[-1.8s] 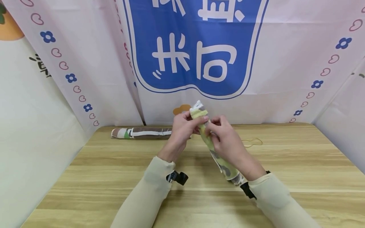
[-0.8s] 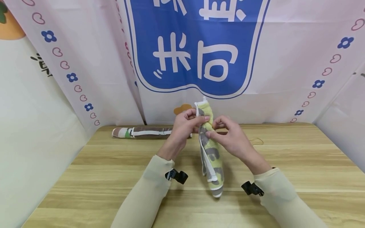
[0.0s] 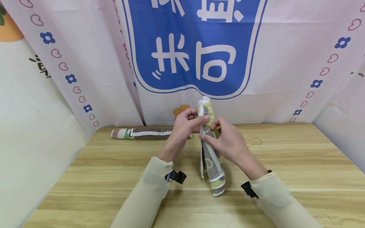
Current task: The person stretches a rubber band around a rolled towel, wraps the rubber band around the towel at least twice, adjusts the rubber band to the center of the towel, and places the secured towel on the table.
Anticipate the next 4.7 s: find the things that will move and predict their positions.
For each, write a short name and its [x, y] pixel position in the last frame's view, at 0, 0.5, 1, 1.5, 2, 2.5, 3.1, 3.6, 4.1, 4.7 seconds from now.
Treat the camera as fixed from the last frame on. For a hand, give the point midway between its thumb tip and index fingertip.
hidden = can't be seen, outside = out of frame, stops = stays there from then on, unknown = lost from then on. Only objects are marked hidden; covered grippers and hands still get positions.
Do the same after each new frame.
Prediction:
yellow and gray rolled towel: [210, 146] [211, 142] [210, 143] [209, 144] [206, 136] [212, 141] [207, 137] [210, 134] [207, 138] [205, 137]
yellow rubber band: [212, 129] [211, 129] [208, 128] [210, 130] [204, 131] [212, 128] [206, 131] [211, 127] [209, 126] [205, 127]

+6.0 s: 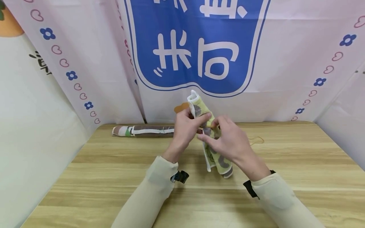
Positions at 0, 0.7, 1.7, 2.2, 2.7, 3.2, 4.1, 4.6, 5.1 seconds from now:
yellow and gray rolled towel: [209, 133] [210, 134] [211, 134] [206, 130] [213, 130] [208, 128] [211, 128] [207, 124] [206, 128]

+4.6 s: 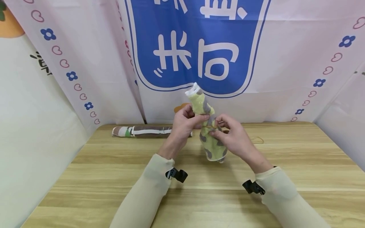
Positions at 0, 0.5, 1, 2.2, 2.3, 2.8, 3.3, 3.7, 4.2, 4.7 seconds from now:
yellow rubber band: [212, 127] [207, 129] [211, 128] [213, 128] [213, 128] [205, 130] [217, 129] [208, 127] [205, 129] [211, 129]
left hand: [200, 111] [199, 112] [203, 115] [203, 116] [202, 114] [201, 112] [204, 117] [202, 114] [199, 112] [202, 117]

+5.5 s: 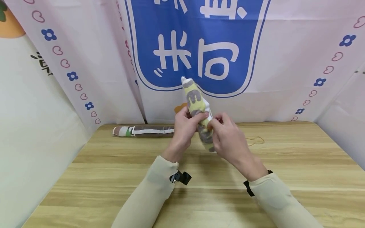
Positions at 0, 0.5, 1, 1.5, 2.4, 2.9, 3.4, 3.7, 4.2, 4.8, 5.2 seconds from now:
yellow and gray rolled towel: [202, 119] [208, 121] [205, 118] [207, 119] [204, 118] [207, 122] [207, 125] [206, 127] [207, 128] [208, 130] [209, 123]
yellow rubber band: [205, 129] [212, 125] [207, 128] [211, 128] [205, 128] [209, 127] [207, 130] [208, 131] [211, 132] [210, 132] [212, 126]
left hand: [199, 110] [201, 110] [201, 111] [200, 113] [196, 113] [198, 113] [198, 119] [196, 120] [197, 121] [197, 120] [197, 116]
right hand: [207, 130] [207, 130] [206, 132] [210, 131] [206, 133] [208, 131] [206, 134] [208, 136] [209, 137] [208, 135] [209, 123]

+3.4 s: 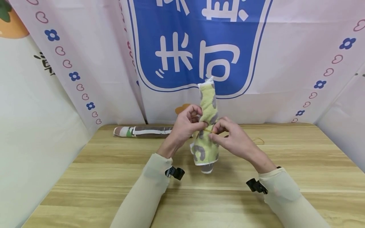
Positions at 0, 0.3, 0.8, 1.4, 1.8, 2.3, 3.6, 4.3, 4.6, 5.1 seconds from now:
yellow and gray rolled towel: [208, 126] [207, 127] [208, 129] [209, 131] [210, 124] [213, 119] [217, 131] [215, 132] [213, 133] [220, 134]
yellow rubber band: [208, 131] [209, 132] [212, 133] [211, 133] [213, 126] [216, 124] [220, 133] [218, 133] [214, 133] [220, 133]
left hand: [199, 120] [197, 121] [198, 121] [198, 121] [198, 117] [200, 115] [200, 127] [195, 130] [192, 131] [195, 132]
right hand: [207, 135] [209, 136] [210, 138] [209, 136] [210, 124] [213, 125] [218, 136] [218, 137] [225, 136] [232, 137]

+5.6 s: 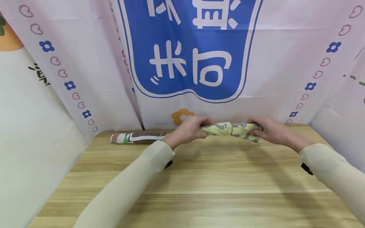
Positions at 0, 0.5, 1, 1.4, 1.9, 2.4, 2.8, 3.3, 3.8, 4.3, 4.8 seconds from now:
yellow and gray rolled towel: [230, 130] [242, 126] [248, 128] [249, 130] [253, 130] [252, 131] [252, 131] [252, 131] [252, 130] [251, 130] [248, 131]
yellow rubber band: [232, 129] [244, 126] [250, 127] [251, 129] [254, 130] [255, 130] [254, 130] [254, 130] [254, 130] stops
left hand: [204, 130] [215, 127] [220, 128] [221, 129] [224, 131] [225, 132] [225, 132] [225, 132] [224, 131] [216, 126] [200, 122]
right hand: [242, 131] [254, 126] [259, 127] [260, 129] [263, 129] [262, 130] [263, 130] [263, 130] [261, 125] [253, 125] [244, 129]

